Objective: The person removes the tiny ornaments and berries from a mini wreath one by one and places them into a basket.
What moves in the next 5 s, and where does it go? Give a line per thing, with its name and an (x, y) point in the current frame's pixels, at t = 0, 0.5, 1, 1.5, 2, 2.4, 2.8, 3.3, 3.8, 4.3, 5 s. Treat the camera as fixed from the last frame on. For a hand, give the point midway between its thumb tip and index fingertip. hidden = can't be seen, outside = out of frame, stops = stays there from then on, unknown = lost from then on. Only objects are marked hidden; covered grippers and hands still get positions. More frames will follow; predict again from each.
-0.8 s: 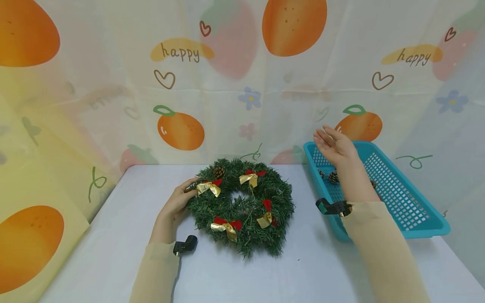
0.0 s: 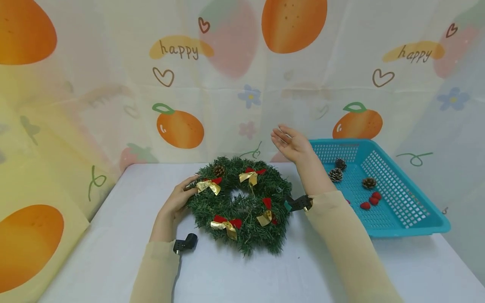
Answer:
small brown pine cone: (219, 171) (219, 171) (219, 171) (219, 171) (220, 171) (219, 170) (219, 170) (218, 169) (218, 164) (218, 158) (229, 150)
right hand: (276, 126) (244, 136) (227, 147) (221, 157) (216, 165) (216, 169) (216, 170) (216, 167) (216, 162) (217, 154) (227, 146)

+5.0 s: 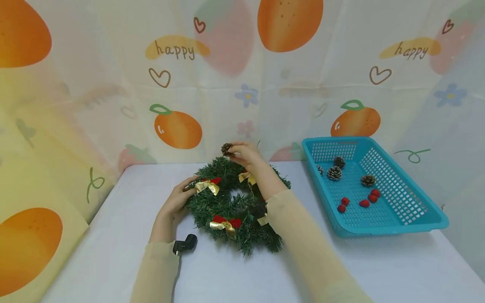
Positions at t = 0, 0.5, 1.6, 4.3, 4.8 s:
small brown pine cone: (227, 150) (245, 139) (304, 128) (361, 182) (361, 182)
right hand: (225, 146) (242, 135) (302, 124) (358, 151) (361, 145)

